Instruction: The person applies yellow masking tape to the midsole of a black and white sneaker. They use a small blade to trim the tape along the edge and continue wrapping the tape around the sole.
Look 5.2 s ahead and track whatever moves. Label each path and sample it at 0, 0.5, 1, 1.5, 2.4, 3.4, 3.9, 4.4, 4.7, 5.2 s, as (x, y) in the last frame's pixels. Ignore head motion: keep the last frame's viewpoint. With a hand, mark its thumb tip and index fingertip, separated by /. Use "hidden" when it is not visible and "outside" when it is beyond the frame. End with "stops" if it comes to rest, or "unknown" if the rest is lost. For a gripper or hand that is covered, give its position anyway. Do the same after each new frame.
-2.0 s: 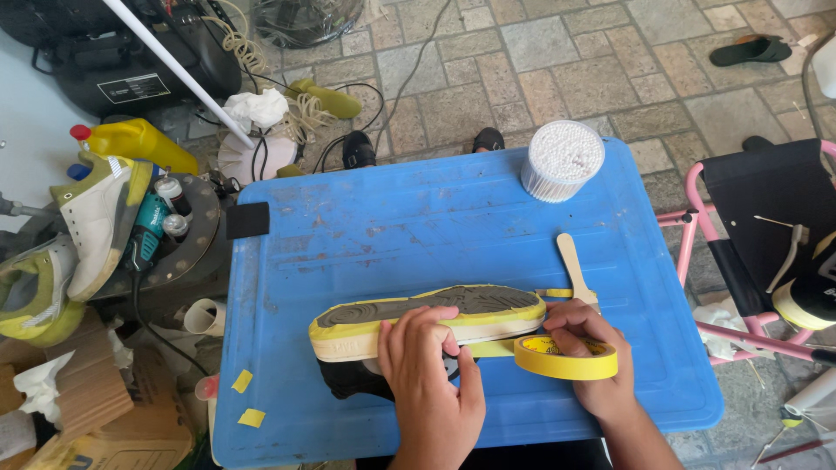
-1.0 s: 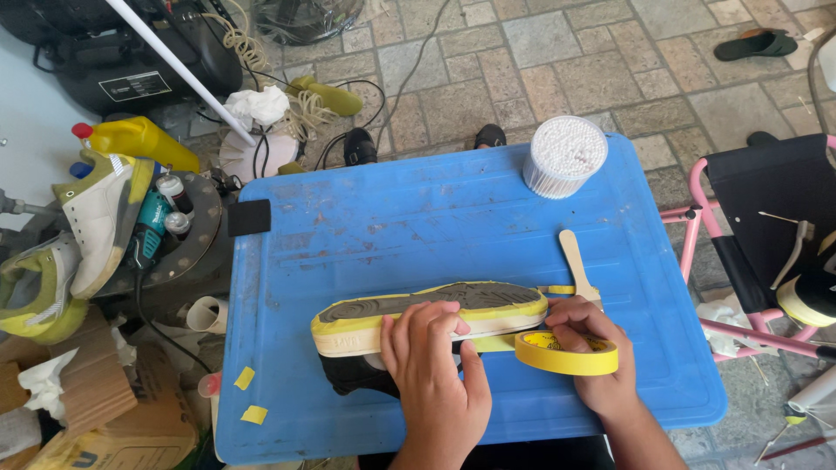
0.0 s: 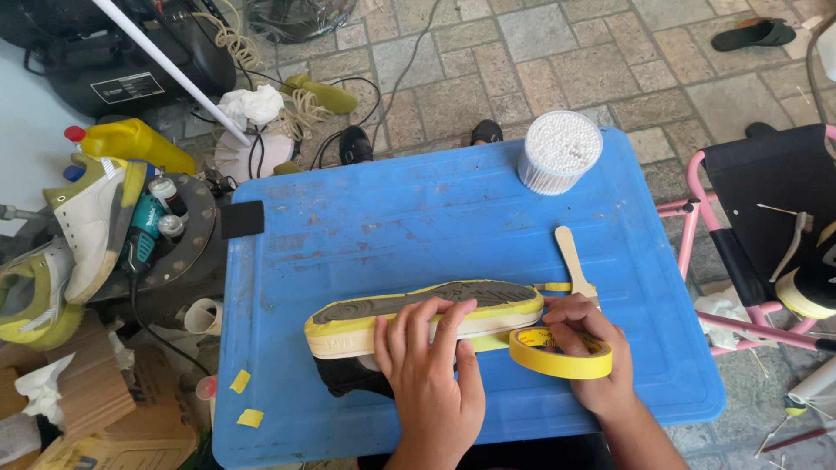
left hand: (467, 343)/(469, 303) (482, 340)/(468, 305) (482, 337)/(467, 304) (472, 324)/(458, 293) (473, 325)/(461, 294) (483, 329)/(462, 296) (488, 328)/(464, 298) (461, 342)/(460, 302) (460, 339)/(457, 333) (488, 318)/(485, 286)
right hand: (557, 326)/(551, 319) (555, 326)/(550, 319) (561, 326)/(556, 320) (569, 324)/(558, 316) (559, 330)/(567, 329) stops

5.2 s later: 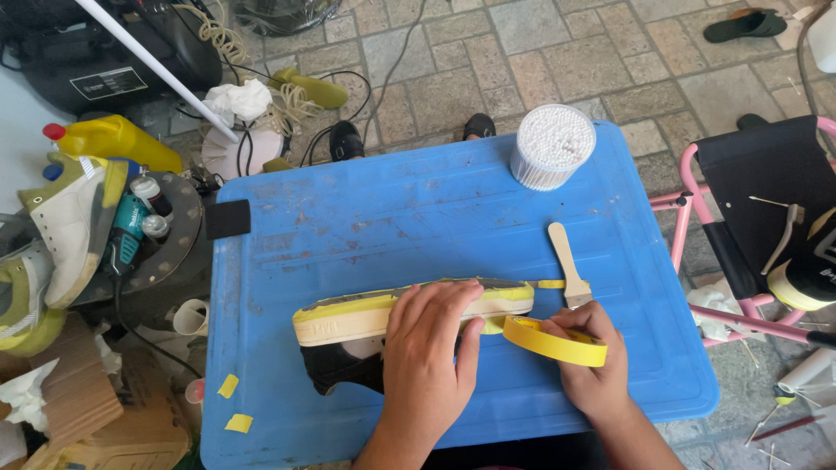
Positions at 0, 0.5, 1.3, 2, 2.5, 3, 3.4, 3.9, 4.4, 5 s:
black and white sneaker with taped sole: (406, 326) (409, 326) (383, 293) (375, 300) stops
roll of yellow masking tape: (555, 341) (566, 341) (523, 342) (521, 360) (518, 356) stops
left hand: (479, 320)/(475, 287) (479, 320)/(471, 309) (432, 299)/(433, 262) (441, 325)/(439, 290) (439, 322)/(436, 291) (441, 319)/(437, 291) (441, 318)/(438, 290) (442, 318)/(438, 290) (454, 319)/(442, 283) (452, 318)/(446, 275)
right hand: (549, 328)/(562, 328) (564, 325)/(573, 327) (514, 339)/(526, 330) (510, 341)/(527, 345) (507, 342)/(525, 342) (512, 350)/(522, 345) stops

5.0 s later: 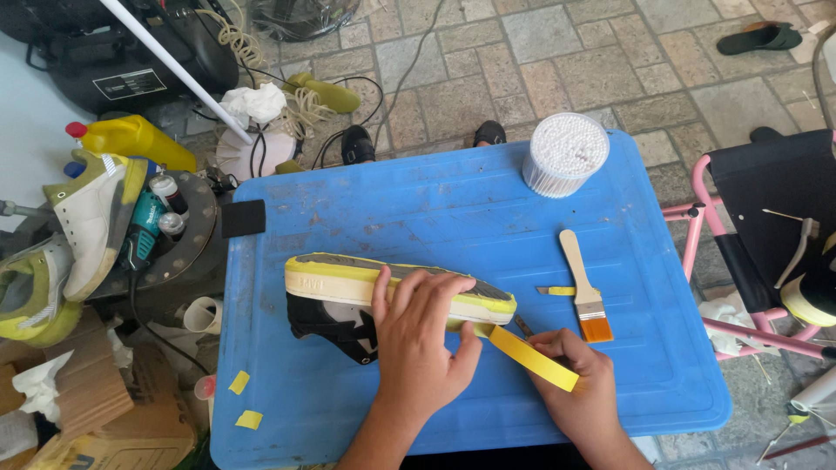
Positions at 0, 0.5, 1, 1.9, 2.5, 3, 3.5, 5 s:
left hand: (469, 323)/(465, 279) (476, 322)/(470, 286) (476, 320)/(476, 289) (474, 320)/(473, 291) (480, 322)/(471, 290) (480, 322)/(472, 286) (448, 323)/(467, 273) (476, 305)/(476, 272)
right hand: (525, 356)/(539, 357) (526, 355)/(537, 354) (534, 352)/(549, 352) (538, 362)/(549, 351) (539, 362)/(552, 354) (534, 360)/(548, 357) (527, 352)/(543, 348) (563, 363)/(547, 353)

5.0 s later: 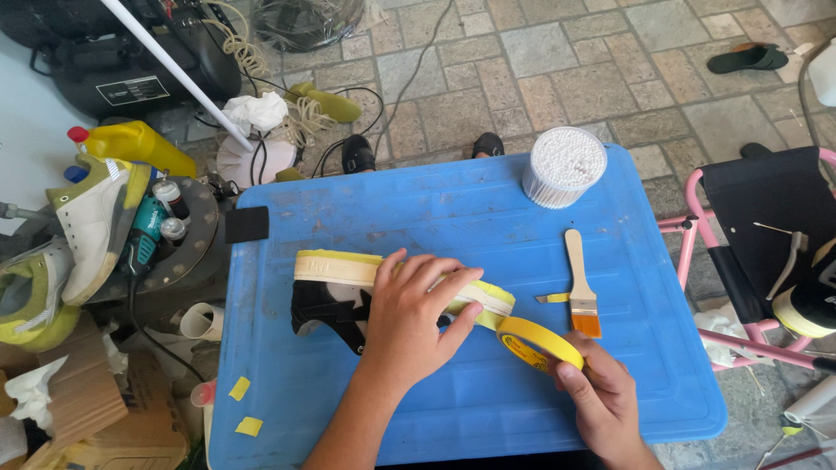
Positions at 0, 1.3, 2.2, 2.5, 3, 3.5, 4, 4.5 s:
roll of yellow masking tape: (539, 346) (541, 345) (540, 345) (540, 346) (540, 346) (540, 344) (538, 341) (540, 326)
left hand: (478, 306)/(477, 274) (487, 315)/(472, 277) (482, 313)/(477, 273) (485, 318)/(476, 274) (497, 315)/(472, 279) (498, 318)/(474, 288) (496, 317)/(484, 282) (493, 311)/(505, 286)
right hand: (562, 365)/(547, 355) (566, 360)/(550, 354) (573, 352)/(552, 351) (572, 355)/(555, 350) (570, 353)/(552, 348) (571, 346)/(550, 338) (530, 351)/(547, 322) (528, 342)/(533, 314)

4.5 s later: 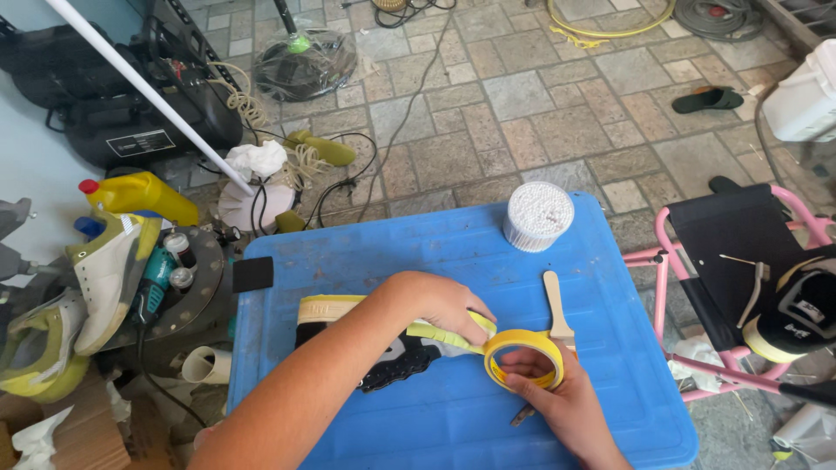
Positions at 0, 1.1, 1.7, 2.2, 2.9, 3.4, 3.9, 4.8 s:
black and white sneaker with taped sole: (389, 339) (364, 445) outside outside outside outside stops
roll of yellow masking tape: (524, 362) (494, 351) (509, 405) (529, 443) (522, 430) (515, 430) stops
left hand: (478, 350)/(490, 324) (447, 384)/(453, 345) outside/(449, 391) outside/(464, 415) outside/(469, 425) outside/(463, 428) outside/(466, 432) outside/(462, 431)
right hand: (513, 378)/(517, 351) (490, 363)/(480, 341) (488, 387)/(473, 361) (506, 405)/(491, 389) (506, 398)/(491, 386) stops

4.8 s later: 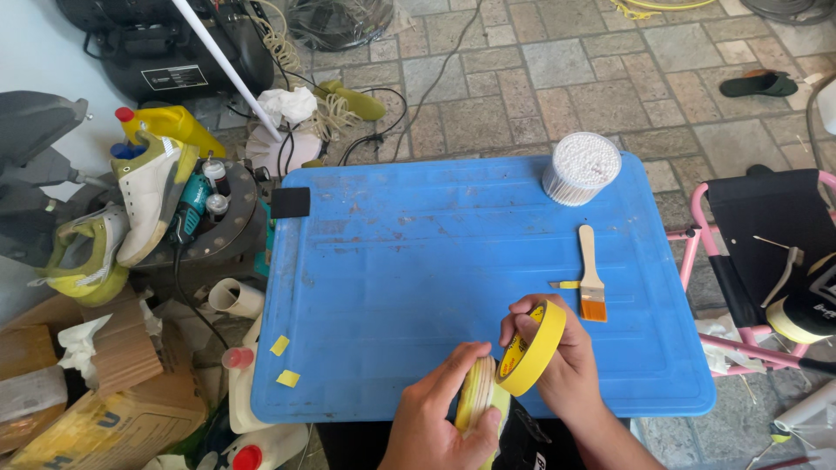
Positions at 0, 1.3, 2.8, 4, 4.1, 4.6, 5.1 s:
black and white sneaker with taped sole: (489, 413) (482, 418) (484, 420) (478, 421) (477, 425) (436, 434) (431, 413)
roll of yellow masking tape: (532, 349) (531, 356) (532, 354) (524, 358) (523, 361) (483, 412) (482, 434)
left hand: (489, 412)/(484, 346) (480, 417)/(481, 358) (489, 417)/(482, 360) (480, 401)/(473, 371) (475, 407)/(473, 376) (418, 414)/(446, 358) (388, 354)/(429, 327)
right hand: (526, 320)/(515, 311) (534, 327)/(525, 318) (536, 329)/(527, 317) (530, 333)/(522, 318) (526, 335)/(516, 320) (497, 420)/(489, 391) (483, 415)/(479, 411)

